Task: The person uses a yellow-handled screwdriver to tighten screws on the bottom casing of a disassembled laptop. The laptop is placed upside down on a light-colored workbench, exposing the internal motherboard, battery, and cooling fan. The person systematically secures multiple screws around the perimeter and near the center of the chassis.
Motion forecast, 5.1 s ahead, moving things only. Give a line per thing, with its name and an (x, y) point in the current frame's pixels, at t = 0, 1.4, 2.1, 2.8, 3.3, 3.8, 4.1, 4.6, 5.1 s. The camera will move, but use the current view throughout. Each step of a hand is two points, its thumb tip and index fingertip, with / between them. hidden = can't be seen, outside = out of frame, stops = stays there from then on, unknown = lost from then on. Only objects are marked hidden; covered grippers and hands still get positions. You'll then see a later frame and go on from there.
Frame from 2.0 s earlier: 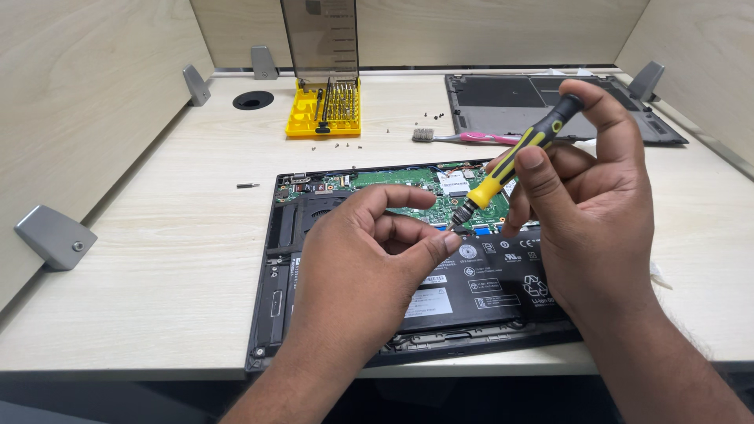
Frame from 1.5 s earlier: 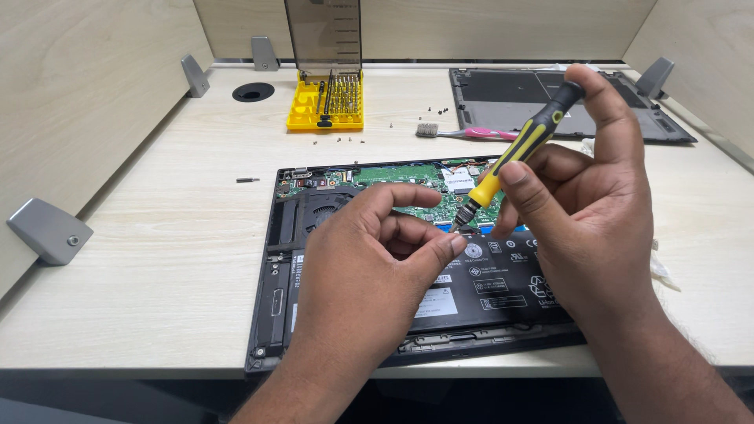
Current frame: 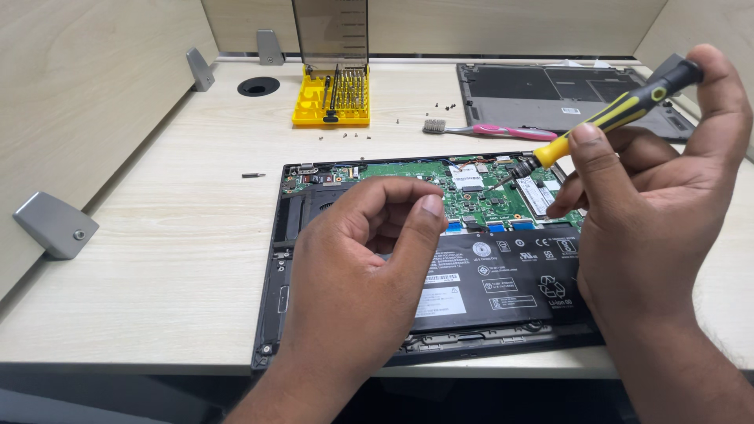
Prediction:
yellow and black screwdriver: (593, 128) (510, 123) (518, 135) (398, 101) (266, 73) (256, 96) (257, 98) (260, 99) (255, 95)
tiny metal screw: (483, 194) (450, 204) (453, 211) (352, 186) (251, 156) (246, 172) stops
left hand: (436, 204)/(439, 207) (318, 195)/(351, 179) (186, 158)/(218, 141) (247, 177)/(283, 183) (316, 240)/(316, 241) (318, 246)/(323, 246) (316, 245)/(319, 248) (318, 248)/(324, 249) (295, 218)/(302, 219)
right hand: (582, 134)/(694, 68) (496, 142)/(558, 41) (505, 144)/(575, 53) (388, 116)/(433, 18) (263, 90)/outside (260, 112)/(252, 22) (262, 114)/(255, 25) (263, 117)/(258, 25) (256, 114)/(253, 20)

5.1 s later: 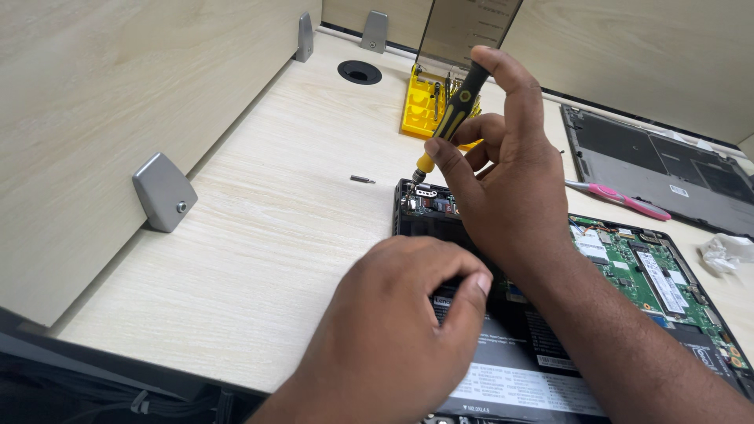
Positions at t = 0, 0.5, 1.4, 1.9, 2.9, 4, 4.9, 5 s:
yellow and black screwdriver: (448, 127) (438, 125) (431, 124) (436, 121) (440, 123) (442, 127) (610, 80) (658, 112)
left hand: (486, 284)/(478, 281) (448, 133)/(425, 106) (448, 139)/(441, 130) (442, 136)/(431, 131) (446, 122)/(452, 123) (454, 156)/(436, 130) (417, 187)/(409, 185) (419, 192)/(411, 189)
right hand: (436, 145)/(488, 55) (446, 122)/(455, 56) (447, 64)/(451, 69) (453, 70)/(456, 75) (454, 77)/(461, 82) (457, 78)/(467, 82) (634, 58)/(685, 4) (700, 74)/(738, 26)

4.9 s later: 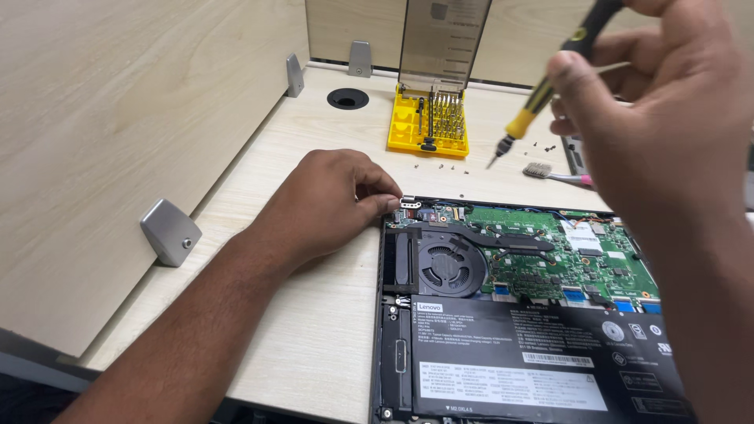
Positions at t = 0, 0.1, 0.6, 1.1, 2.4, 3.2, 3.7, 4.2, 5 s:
yellow and black screwdriver: (551, 82) (608, 105) (580, 187) (568, 199) (563, 201) (612, 172) (623, 171) (626, 165) (511, 122)
tiny metal screw: hidden hidden hidden hidden (432, 190) (497, 209) (496, 211) (489, 208) (443, 195)
left hand: (395, 202)/(390, 199) (397, 206)/(392, 204) (397, 207)/(390, 206) (386, 193)/(384, 199) (421, 177)/(426, 190) (490, 208)/(485, 207) (487, 206)/(474, 208) (476, 206)/(466, 211) (396, 143)/(398, 151)
right hand: (567, 60)/(607, 3) (636, 65)/(668, 14) (593, 158)/(614, 107) (580, 170)/(597, 123) (592, 175)/(614, 130) (686, 159)/(715, 133) (689, 160)/(728, 138) (648, 169)/(735, 123) (514, 115)/(567, 44)

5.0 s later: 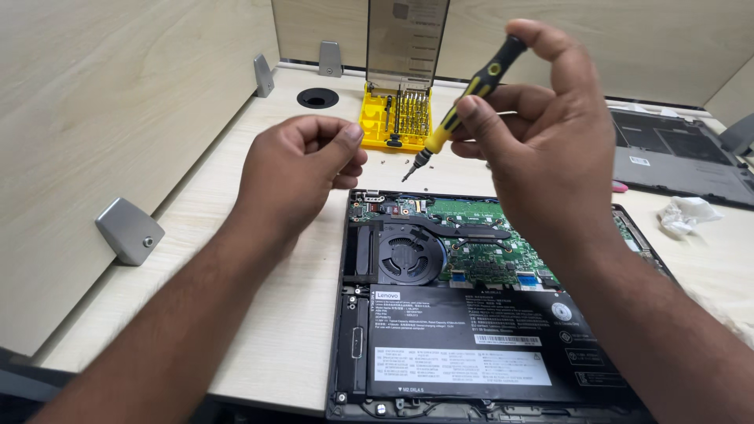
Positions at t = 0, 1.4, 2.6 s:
yellow and black screwdriver: (464, 106) (407, 128) (397, 127)
tiny metal screw: (403, 180) (382, 192) (383, 193)
left hand: (357, 130)/(361, 139) (396, 151)/(393, 145) (391, 158)/(390, 146)
right hand: (465, 98)/(513, 28) (406, 130)/(428, 58) (393, 136)/(399, 63)

